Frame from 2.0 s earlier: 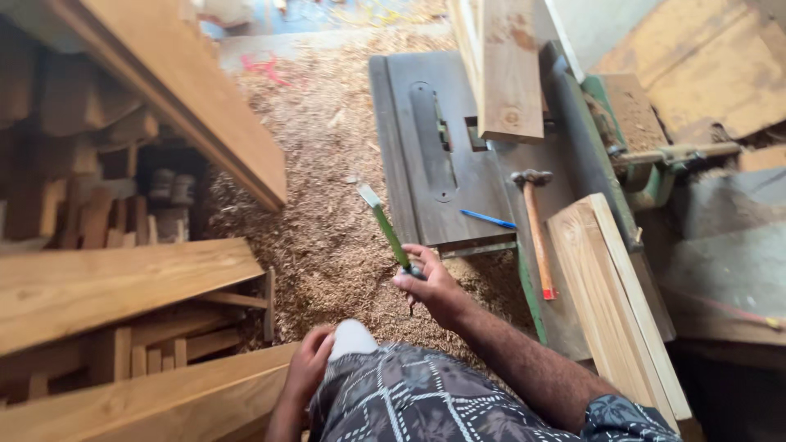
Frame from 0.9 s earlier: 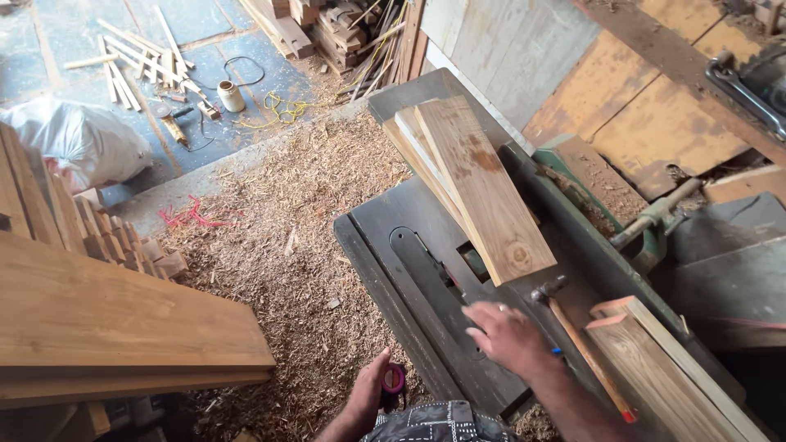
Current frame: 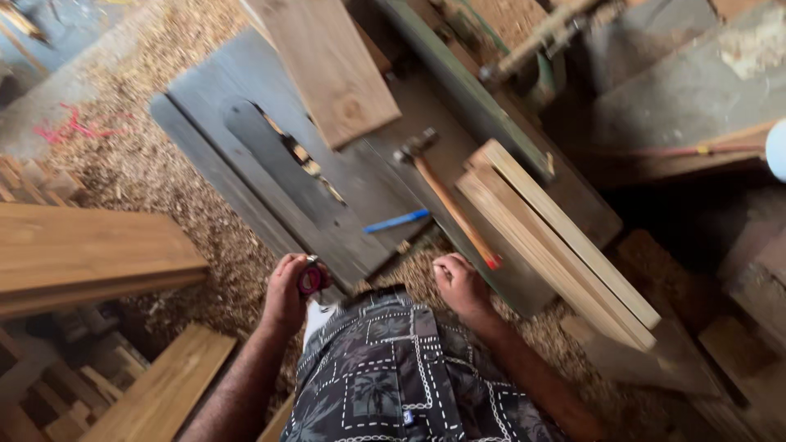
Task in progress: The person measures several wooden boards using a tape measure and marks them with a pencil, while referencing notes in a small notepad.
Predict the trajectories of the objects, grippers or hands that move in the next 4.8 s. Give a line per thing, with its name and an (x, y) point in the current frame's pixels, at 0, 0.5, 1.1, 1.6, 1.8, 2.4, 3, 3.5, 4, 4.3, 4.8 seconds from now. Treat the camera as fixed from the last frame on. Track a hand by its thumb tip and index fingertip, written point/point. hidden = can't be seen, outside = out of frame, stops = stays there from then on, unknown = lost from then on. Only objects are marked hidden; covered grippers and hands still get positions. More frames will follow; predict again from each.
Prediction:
tape measure with green blade: (311, 280) (345, 263) (358, 274) (502, 239) (508, 238) (532, 250) (526, 244) (523, 237) (524, 233) (525, 234) (519, 229)
blue pen: (397, 221) (397, 221) (418, 236) (551, 240) (566, 246) (706, 363) (675, 349) (672, 348) (675, 372) (719, 366) (696, 360)
left hand: (303, 260)/(313, 262) (344, 247)/(348, 248) (356, 255)/(359, 263) (507, 256)/(505, 222) (514, 264)/(521, 238) (447, 193)/(448, 187) (461, 188)/(458, 180) (455, 177)/(455, 168) (454, 174)/(456, 164) stops
right hand: (436, 266)/(437, 262) (416, 238)/(414, 229) (430, 240)/(431, 233) (511, 240)/(503, 230) (518, 242)/(514, 232) (636, 321)/(637, 321) (614, 313)/(617, 311) (612, 313)/(614, 312) (649, 360)/(654, 346) (657, 349)/(666, 338) (641, 327)/(621, 315)

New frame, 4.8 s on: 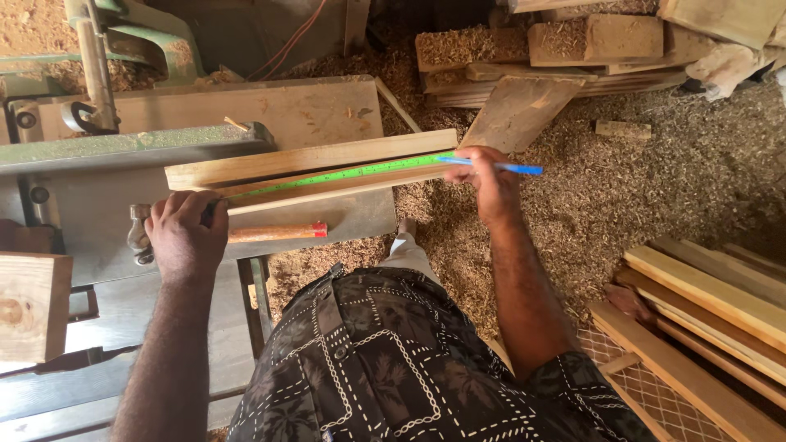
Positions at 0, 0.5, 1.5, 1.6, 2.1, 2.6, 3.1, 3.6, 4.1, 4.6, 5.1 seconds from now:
blue pen: (494, 165) (467, 170) (455, 162) (455, 162) (455, 162) (455, 161) (455, 161) (456, 161) (457, 161) (458, 158) (473, 150)
right hand: (480, 151)/(462, 157) (431, 167)/(427, 166) (423, 163)/(419, 159) (423, 163)/(419, 159) (421, 164)/(420, 161) (422, 163)/(420, 158) (422, 163)/(420, 158) (423, 164)/(422, 161) (424, 164)/(422, 160) (425, 162)/(422, 159) (437, 156)/(432, 157)

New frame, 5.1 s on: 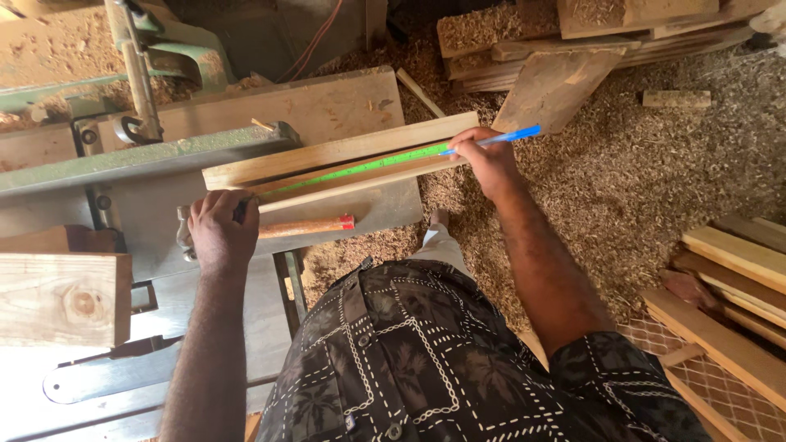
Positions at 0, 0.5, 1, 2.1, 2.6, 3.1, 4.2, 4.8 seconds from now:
tape measure with green blade: (350, 171) (362, 180) (383, 171) (368, 185) (378, 191) stops
blue pen: (494, 140) (531, 147) (517, 138) (529, 149) (364, 212) (312, 219) (297, 219) (300, 216)
left hand: (254, 202)/(250, 195) (243, 206)/(246, 206) (265, 196)/(266, 188) (263, 208)/(262, 210) (246, 219)/(256, 214) (245, 218)/(257, 212) (250, 219)/(258, 214) (252, 217)/(260, 213)
right hand: (458, 149)/(452, 151) (485, 157)/(479, 154) (483, 131)/(474, 129) (491, 146)/(487, 142) (330, 219)/(326, 214) (287, 227)/(281, 221) (273, 227)/(268, 217) (276, 224)/(272, 216)

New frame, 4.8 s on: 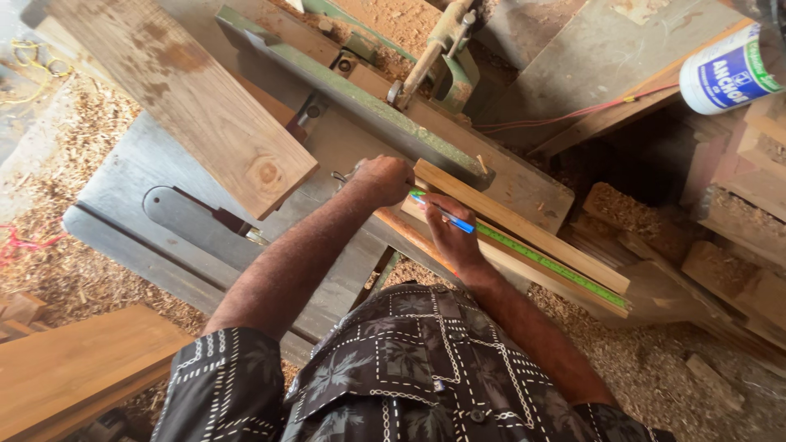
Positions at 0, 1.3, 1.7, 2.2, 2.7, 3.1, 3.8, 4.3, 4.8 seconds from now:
tape measure with green blade: (511, 243) (470, 200) (553, 250) (553, 258) (555, 261) (562, 262) (567, 260) (574, 266) (578, 266)
blue pen: (447, 216) (498, 224) (625, 289) (638, 306) stops
left hand: (405, 187)/(409, 188) (449, 195)/(449, 193) (410, 178)/(410, 176) (379, 166)/(382, 160) (380, 169)/(383, 161) (393, 169)/(390, 162) (392, 167)/(387, 160) (387, 162)/(387, 155) (395, 165)/(390, 159)
right hand: (428, 207)/(425, 198) (481, 211)/(484, 202) (612, 279)/(612, 273) (624, 298)/(623, 293) (621, 297)/(619, 293) (622, 296)/(618, 294) (625, 294)/(623, 290) (629, 300)/(627, 296) (630, 300)/(628, 295)

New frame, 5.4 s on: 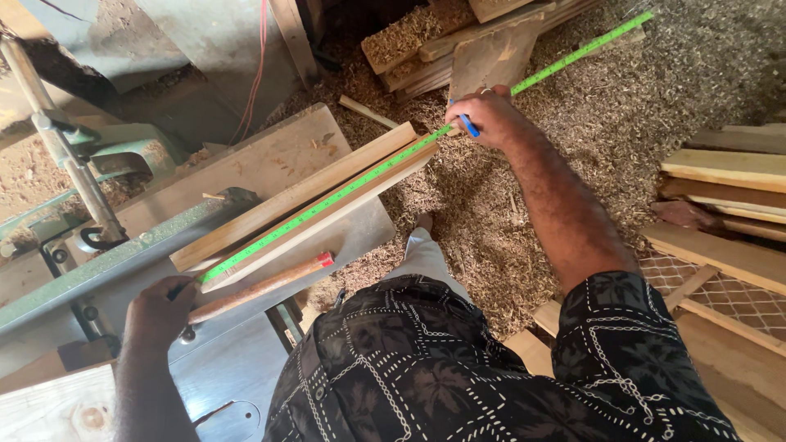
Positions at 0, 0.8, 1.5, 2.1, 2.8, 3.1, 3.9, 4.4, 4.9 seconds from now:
tape measure with green blade: (393, 161) (366, 179) (357, 187) (357, 185) (359, 184) (364, 181) (369, 169) (379, 160) (384, 158)
blue pen: (467, 123) (474, 121) (481, 116) (481, 115) (486, 113) (478, 117) (468, 115) stops
left hand: (194, 288)/(194, 284) (204, 284)/(203, 282) (202, 287)/(207, 276) (201, 286)/(206, 275) (201, 283)/(209, 275) (200, 281)/(206, 273) (196, 280)/(199, 275) stops
right hand: (453, 127)/(447, 127) (458, 121)/(452, 116) (466, 123)/(463, 117) (466, 120)/(463, 115) (468, 119)/(466, 114) (463, 121)/(461, 118) (454, 115)/(447, 111) (449, 117)/(446, 114) (449, 118)/(445, 118)

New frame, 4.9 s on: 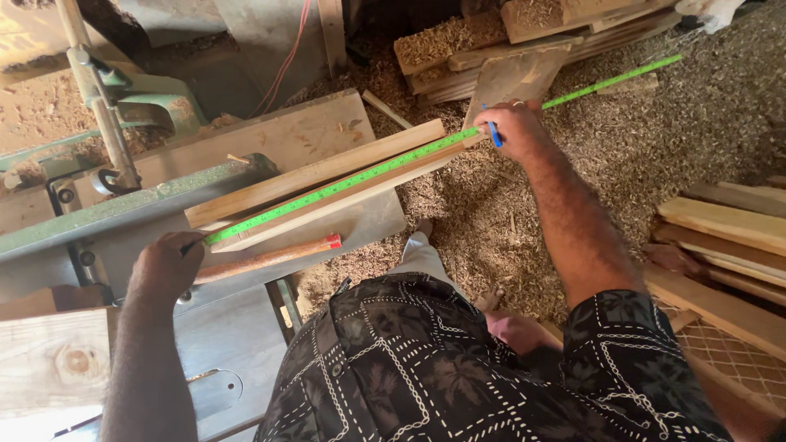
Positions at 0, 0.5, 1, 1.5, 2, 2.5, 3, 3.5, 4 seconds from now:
tape measure with green blade: (411, 156) (410, 157) (409, 159) (388, 169) (386, 171) (388, 168) (414, 168) (367, 193) hidden
blue pen: (493, 130) (495, 130) (503, 131) (503, 129) (506, 129) (504, 133) (523, 125) (427, 155) (330, 200)
left hand: (201, 246)/(203, 237) (203, 245)/(206, 236) (206, 244)/(209, 245) (205, 246)/(210, 240) (206, 246)/(213, 238) (202, 240)/(206, 237) (212, 248)/(204, 235) (251, 276)/(228, 247) (271, 276)/(257, 251)
right hand: (479, 130)/(476, 129) (480, 127)/(478, 127) (487, 128)/(481, 123) (486, 129)/(485, 124) (486, 130)/(487, 126) (489, 128)/(485, 122) (501, 130)/(503, 125) (401, 169)/(403, 160) (308, 214)/(302, 215)

